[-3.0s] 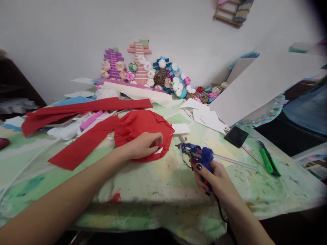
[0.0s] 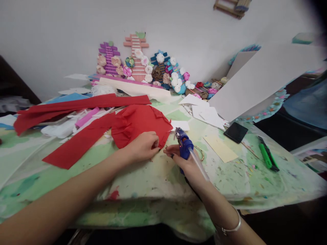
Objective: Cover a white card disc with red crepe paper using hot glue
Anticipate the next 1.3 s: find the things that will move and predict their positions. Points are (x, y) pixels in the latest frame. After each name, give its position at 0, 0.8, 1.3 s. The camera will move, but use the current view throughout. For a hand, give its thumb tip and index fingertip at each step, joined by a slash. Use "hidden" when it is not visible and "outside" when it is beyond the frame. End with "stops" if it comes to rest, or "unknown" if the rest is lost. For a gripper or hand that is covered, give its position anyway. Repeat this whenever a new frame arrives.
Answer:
blue hot glue gun: (184, 144) (172, 144) hidden
right hand: (171, 155)/(172, 148) (164, 159)/(166, 147) unknown

